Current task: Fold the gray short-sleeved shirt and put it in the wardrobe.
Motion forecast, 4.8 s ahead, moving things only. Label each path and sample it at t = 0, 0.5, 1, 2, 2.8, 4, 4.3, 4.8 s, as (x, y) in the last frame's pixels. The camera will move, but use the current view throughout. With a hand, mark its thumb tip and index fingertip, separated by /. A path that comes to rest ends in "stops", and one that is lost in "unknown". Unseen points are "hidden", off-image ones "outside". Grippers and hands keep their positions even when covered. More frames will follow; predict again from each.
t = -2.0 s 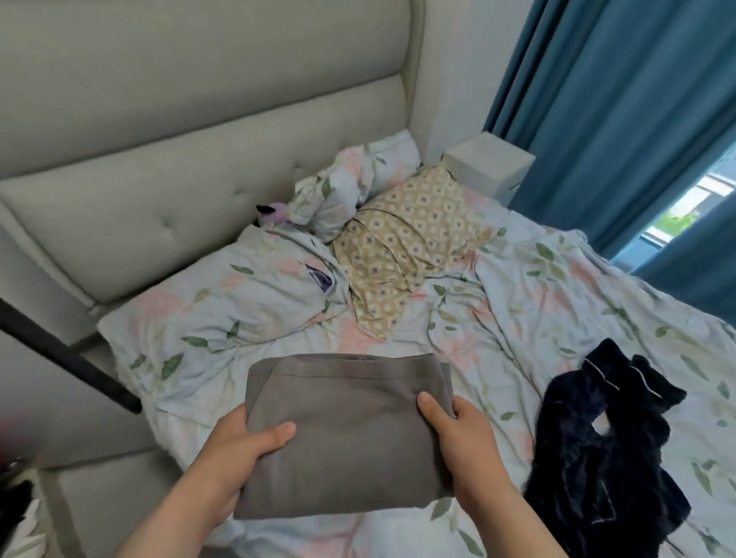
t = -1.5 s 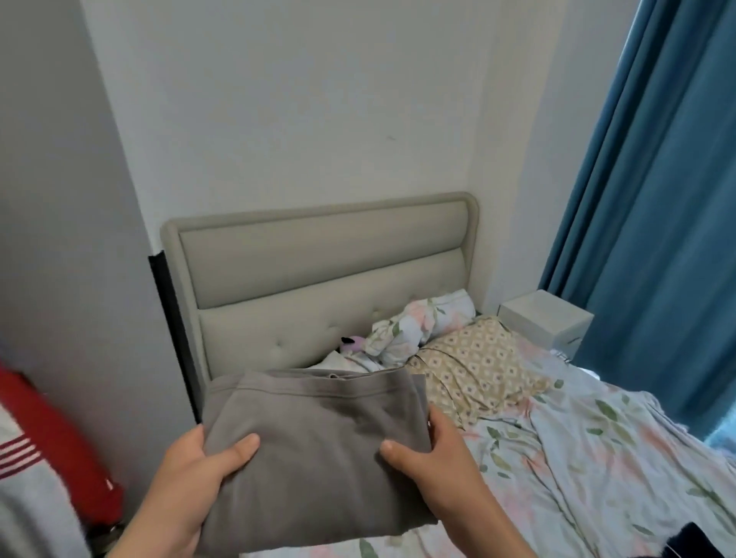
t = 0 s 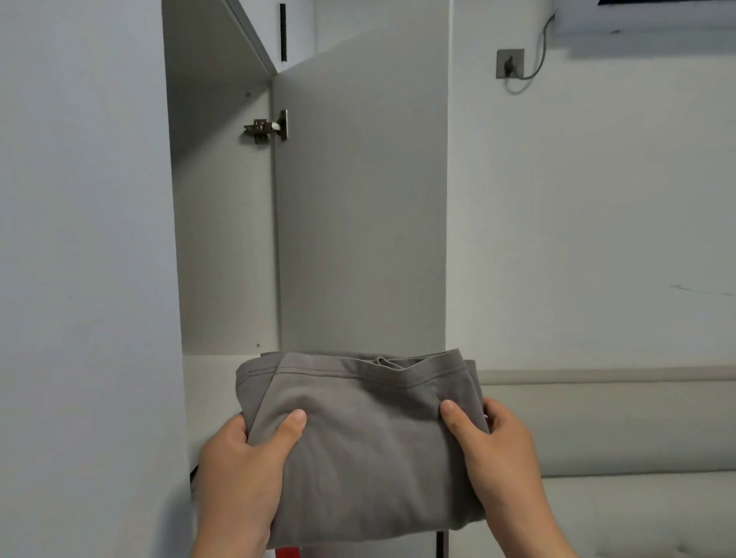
folded gray shirt: (362, 446) (312, 339) (263, 307) (193, 254) (98, 281) (116, 282) (150, 299) (150, 299)
left hand: (302, 411)/(288, 421) (265, 363)/(258, 377) (238, 327)/(228, 352) (101, 254)/(95, 267) (56, 290)/(23, 306) (127, 309)/(107, 312) (185, 313)/(173, 315) (293, 348)/(282, 340)
right hand: (442, 405)/(447, 416) (366, 348)/(369, 356) (313, 323)/(314, 329) (185, 256)/(185, 257) (88, 287)/(73, 277) (162, 306)/(151, 296) (220, 311)/(208, 297) (317, 347)/(310, 325)

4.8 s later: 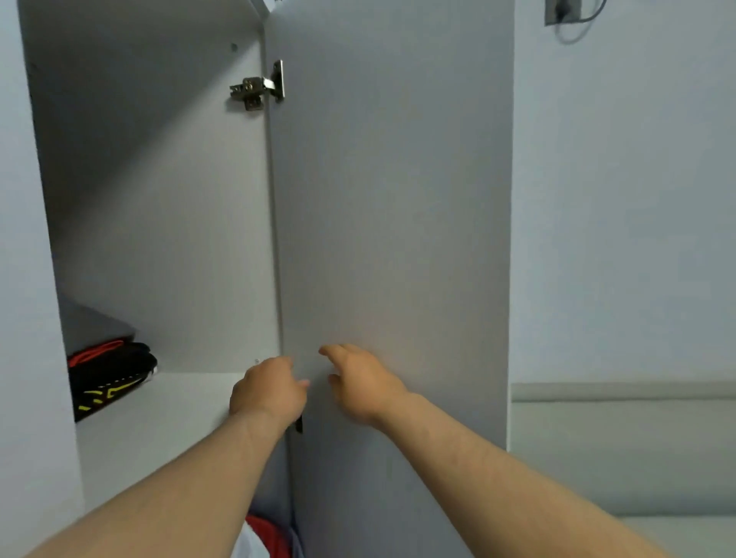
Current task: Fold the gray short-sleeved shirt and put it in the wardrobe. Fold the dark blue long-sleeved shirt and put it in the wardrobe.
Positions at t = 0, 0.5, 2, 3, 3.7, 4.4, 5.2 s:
left hand: (302, 375)/(288, 363) (359, 437)/(338, 391) outside unknown
right hand: (333, 373)/(324, 343) (399, 448)/(385, 404) outside unknown

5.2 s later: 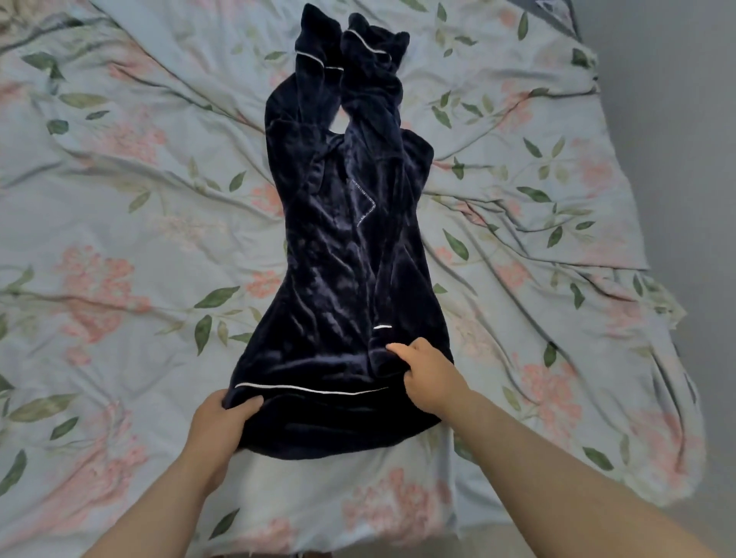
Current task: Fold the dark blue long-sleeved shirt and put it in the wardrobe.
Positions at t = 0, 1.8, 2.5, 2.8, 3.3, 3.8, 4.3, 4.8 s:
dark blue long-sleeved velvet shirt: (345, 270) (332, 370) (330, 363) (337, 384) (341, 390) (338, 394) (271, 203) hidden
left hand: (260, 399)/(255, 394) (285, 412)/(276, 418) (251, 352)/(252, 340) (212, 331)/(213, 326) (288, 323)/(285, 280) (225, 293)/(237, 288) unknown
right hand: (413, 366)/(387, 342) (379, 445)/(380, 454) (387, 337)/(380, 323) (482, 350)/(480, 345) (395, 337)/(394, 315) (437, 350)/(444, 345) outside unknown

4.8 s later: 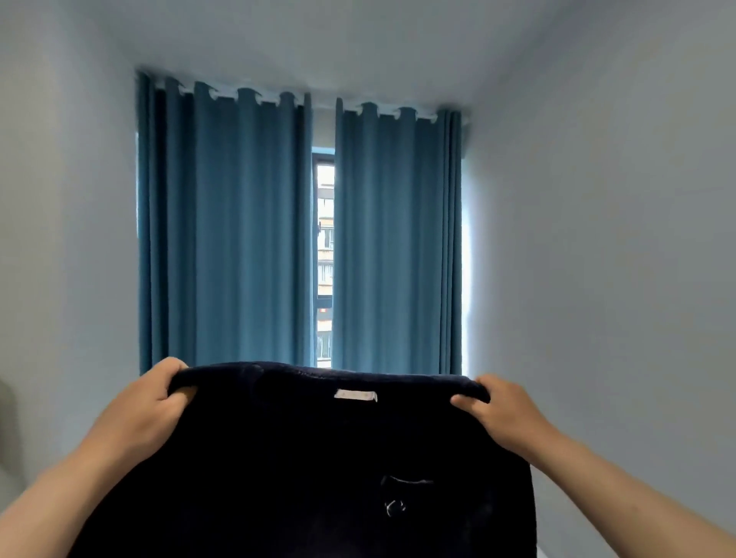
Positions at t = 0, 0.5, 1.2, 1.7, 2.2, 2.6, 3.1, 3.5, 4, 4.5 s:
dark blue long-sleeved velvet shirt: (322, 477) (319, 429) outside outside outside outside outside outside outside outside
left hand: (185, 392)/(192, 389) (144, 300)/(119, 331) outside outside outside outside outside outside outside outside
right hand: (450, 401)/(473, 410) (487, 317)/(485, 326) outside outside outside outside outside outside outside outside

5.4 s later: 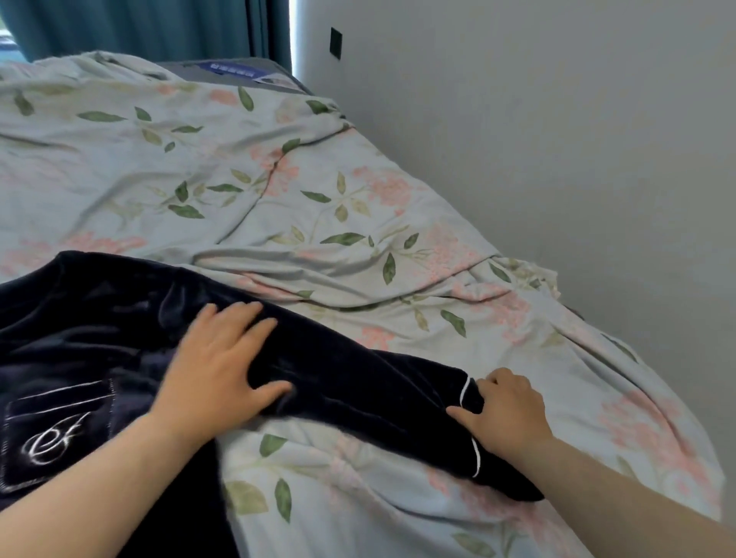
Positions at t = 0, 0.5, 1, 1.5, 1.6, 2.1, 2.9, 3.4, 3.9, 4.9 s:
dark blue long-sleeved velvet shirt: (115, 414) (61, 447) outside outside outside outside outside outside outside outside
left hand: (286, 385)/(264, 321) (327, 390)/(301, 318) outside outside outside outside (141, 316)/(144, 329) (63, 348)/(75, 343) (37, 443)/(29, 446) outside
right hand: (446, 404)/(478, 403) (457, 400)/(458, 402) outside outside outside outside (215, 395)/(167, 420) (153, 403)/(148, 403) (173, 388)/(154, 417) outside

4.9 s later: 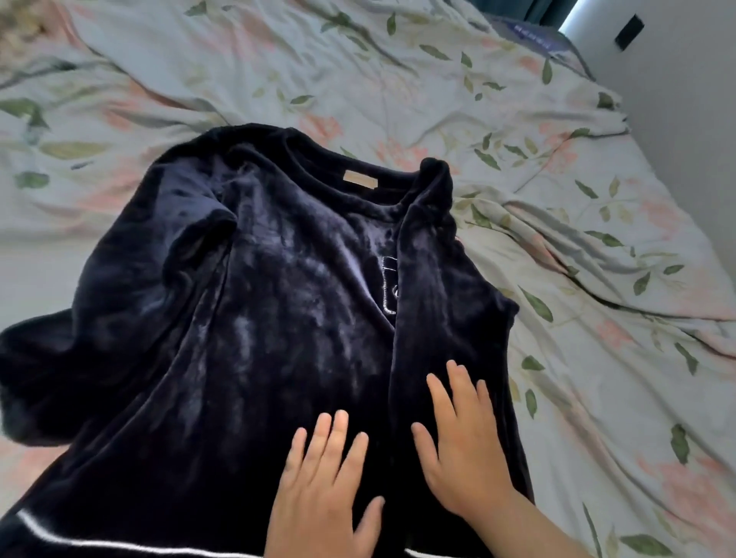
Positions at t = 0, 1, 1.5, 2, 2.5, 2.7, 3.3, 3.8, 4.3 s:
dark blue long-sleeved velvet shirt: (293, 351) (297, 280) (272, 245) (275, 256) (258, 284) (194, 277) (262, 295) (313, 355) (303, 337)
left hand: (374, 506)/(356, 442) (144, 224)/(132, 244) (47, 182)/(44, 174) (49, 289)/(45, 299) outside outside (66, 381)/(37, 406) (106, 477)/(54, 495) (137, 360)/(102, 384)
right hand: (414, 422)/(426, 376) (219, 321)/(234, 279) (212, 309)/(231, 271) (220, 319)/(237, 277) (212, 300)/(233, 262) (41, 320)/(65, 304) (249, 284)/(219, 295) (216, 470)/(217, 453) (230, 357)/(220, 363)

